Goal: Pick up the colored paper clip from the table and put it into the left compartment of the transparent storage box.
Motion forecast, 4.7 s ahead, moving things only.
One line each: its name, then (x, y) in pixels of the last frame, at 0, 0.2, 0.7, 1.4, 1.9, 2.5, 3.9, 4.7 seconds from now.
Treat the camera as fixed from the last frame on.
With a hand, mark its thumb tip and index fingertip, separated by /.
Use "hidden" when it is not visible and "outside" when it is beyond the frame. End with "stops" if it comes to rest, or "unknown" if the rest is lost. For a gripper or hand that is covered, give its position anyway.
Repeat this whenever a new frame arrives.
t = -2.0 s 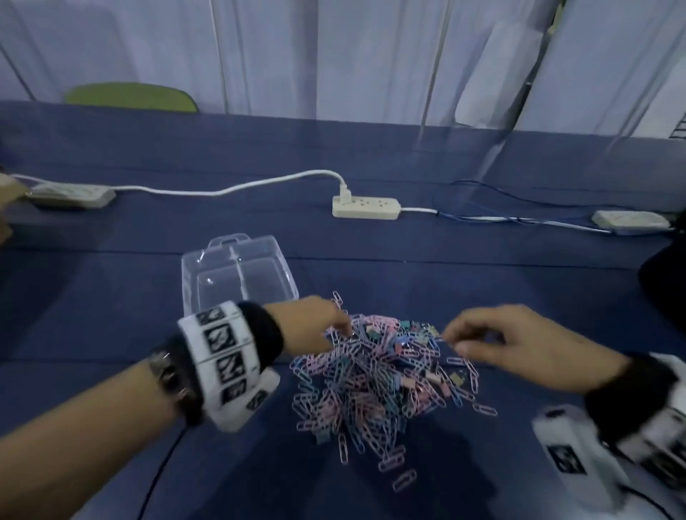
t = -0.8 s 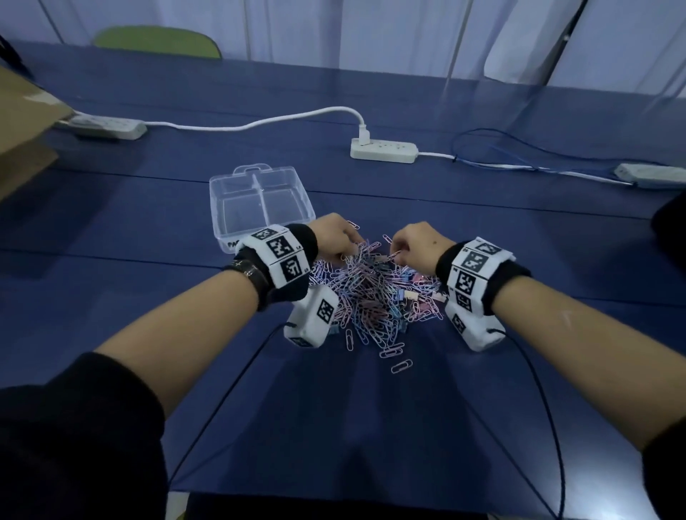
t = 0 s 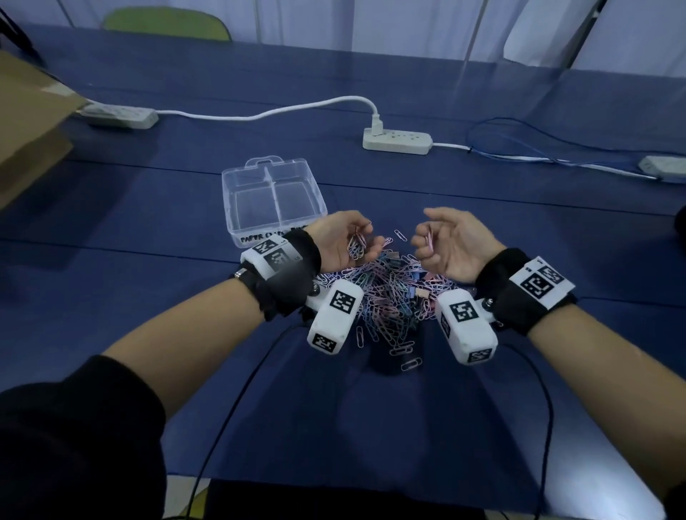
bunch of colored paper clips: (357, 247) (337, 243) hidden hidden (350, 266) (343, 277) hidden (340, 250)
bunch of pink and blue paper clips: (430, 240) (424, 250) hidden hidden (415, 256) hidden hidden (417, 257)
left hand: (367, 225)/(370, 232) (347, 230)/(362, 237) (353, 289)/(342, 267) (352, 261)/(346, 266) (354, 259)/(356, 263) (362, 261)/(362, 270) (353, 279)/(349, 278) (351, 244)/(355, 245)
right hand: (420, 215)/(422, 231) (408, 228)/(401, 237) (372, 284)/(365, 263) (388, 258)/(406, 272) (396, 240)/(394, 246) (394, 247)/(382, 245) (398, 264)/(404, 268) (401, 233)/(407, 246)

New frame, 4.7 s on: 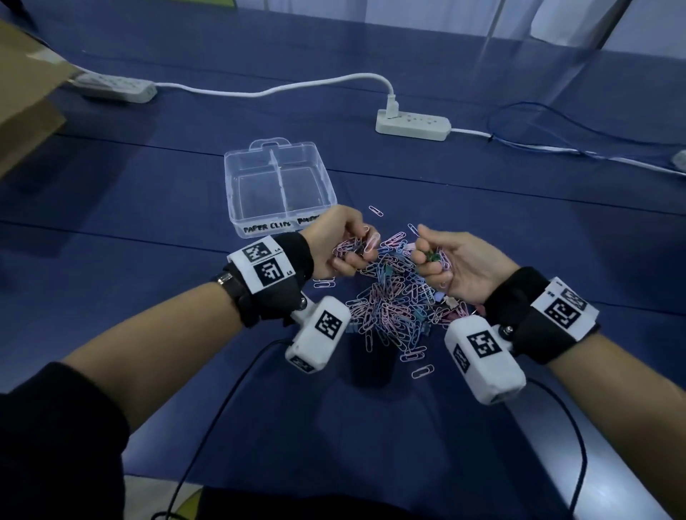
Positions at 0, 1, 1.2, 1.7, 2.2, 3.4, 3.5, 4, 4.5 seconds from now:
bunch of colored paper clips: (352, 248) hidden hidden hidden hidden hidden hidden (260, 210) (260, 210)
bunch of pink and blue paper clips: (434, 257) hidden hidden hidden (431, 275) hidden hidden hidden hidden
left hand: (364, 240)/(368, 243) (348, 236)/(331, 255) (336, 259)/(336, 231) (342, 269)/(349, 257) (359, 244)/(355, 251) (280, 214)/(287, 216) (272, 242)/(271, 231) (247, 304)/(270, 294) (319, 294)/(330, 245)
right hand: (417, 229)/(424, 246) (372, 304)/(365, 282) (373, 301)/(374, 283) (394, 286)/(387, 282) (412, 259)/(404, 264) (360, 279)/(366, 273) (357, 283)/(363, 271) (380, 273)/(387, 274) (391, 275)/(392, 275)

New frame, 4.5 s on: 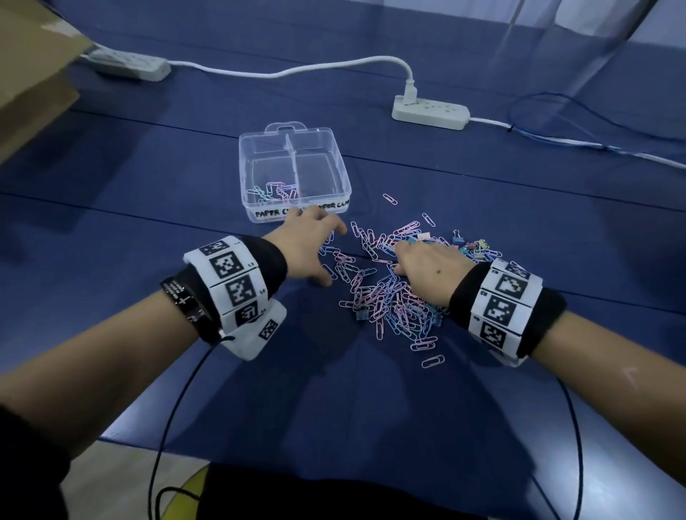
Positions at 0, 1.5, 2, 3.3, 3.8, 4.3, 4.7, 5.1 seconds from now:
left hand: (331, 280)/(343, 232) (258, 197)/(266, 196) (255, 108)/(270, 149) (384, 253)/(395, 264) (373, 235)/(386, 230) (391, 239)/(413, 244) (410, 273)/(397, 263) (401, 260)/(394, 259)
right hand: (404, 264)/(405, 264) (289, 137)/(268, 152) (320, 127)/(304, 132) (450, 228)/(444, 219) (424, 257)/(420, 250) (465, 230)/(448, 219) (415, 264)/(413, 254) (446, 226)/(446, 232)

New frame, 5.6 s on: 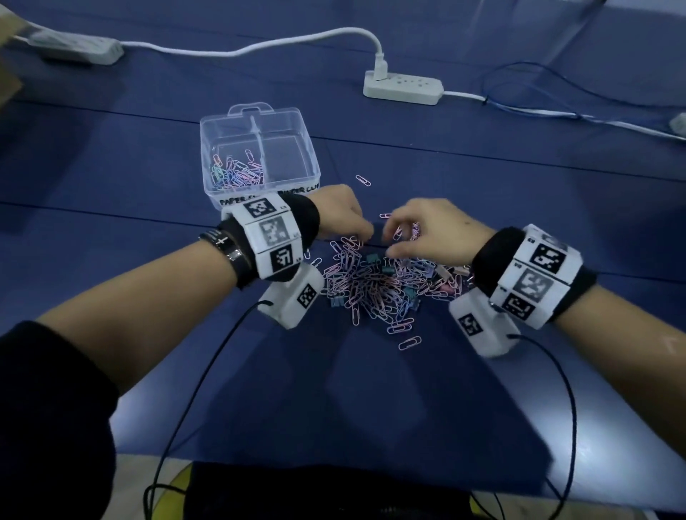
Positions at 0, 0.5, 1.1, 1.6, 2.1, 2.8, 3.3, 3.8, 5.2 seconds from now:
left hand: (369, 234)/(358, 240) (361, 207)/(351, 209) (367, 256)/(350, 245) (370, 218)/(360, 226) (355, 208)/(363, 198) (376, 230)/(361, 225) (382, 268)/(391, 234) (374, 247)/(358, 253) (354, 290)/(336, 270)
right hand: (383, 250)/(382, 240) (379, 255)/(375, 247) (469, 201)/(468, 206) (394, 233)/(397, 216) (391, 241)/(387, 244) (432, 202)/(421, 199) (418, 184)/(424, 203) (407, 190)/(416, 216) (354, 280)/(350, 244)

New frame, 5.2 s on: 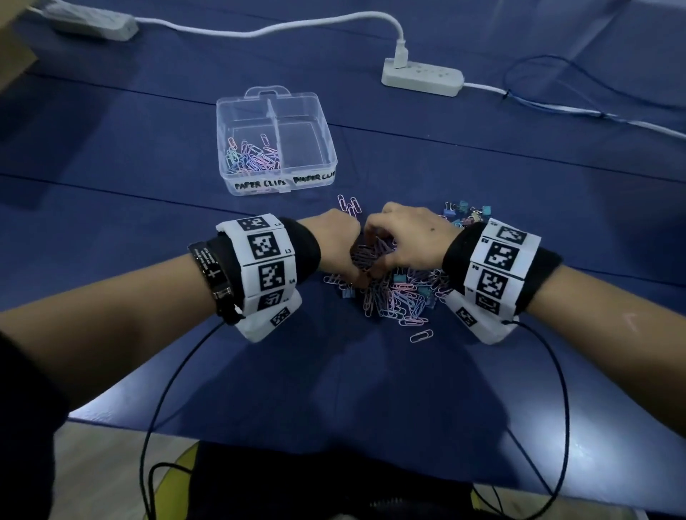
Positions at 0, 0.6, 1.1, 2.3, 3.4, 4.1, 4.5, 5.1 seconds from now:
bunch of pink and purple paper clips: hidden hidden (431, 236) (385, 202) (451, 219) hidden hidden hidden
pale pink binder clip: hidden hidden hidden (376, 205) hidden (452, 195) stops
left hand: (367, 281)/(350, 260) (372, 257)/(373, 251) (351, 210)/(352, 205) (300, 196)/(306, 195) (444, 219)/(441, 210) (415, 225)/(428, 211) (374, 291)/(405, 241) (379, 278)/(380, 271)
right hand: (367, 271)/(364, 235) (400, 250)/(394, 249) (414, 233)/(400, 230) (358, 166)/(327, 192) (447, 177)/(419, 193) (423, 269)/(419, 254) (410, 271)/(415, 264) (425, 263)/(425, 267)

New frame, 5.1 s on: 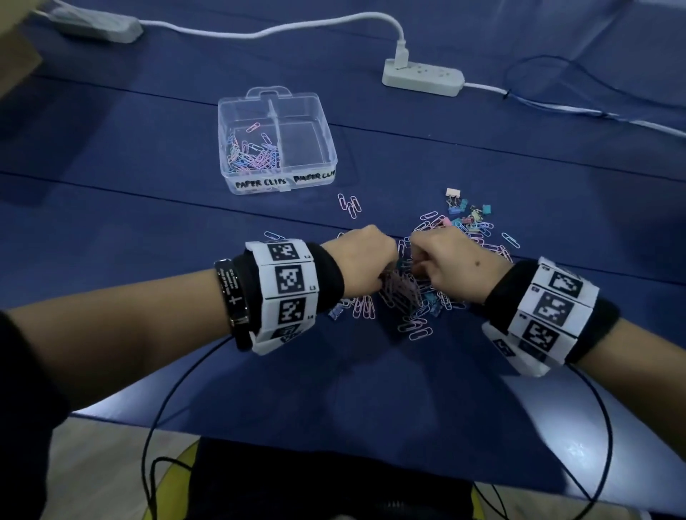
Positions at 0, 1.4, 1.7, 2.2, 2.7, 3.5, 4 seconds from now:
left hand: (378, 275)/(380, 269) (335, 225)/(339, 240) (316, 307)/(337, 272) (367, 281)/(357, 276) (327, 230)/(332, 216) (343, 289)/(351, 242) (377, 276)/(374, 265)
right hand: (425, 261)/(425, 264) (399, 198)/(379, 229) (391, 228)/(368, 226) (474, 195)/(465, 222) (404, 239)/(387, 230) (365, 313)/(379, 232) (401, 282)/(392, 283)

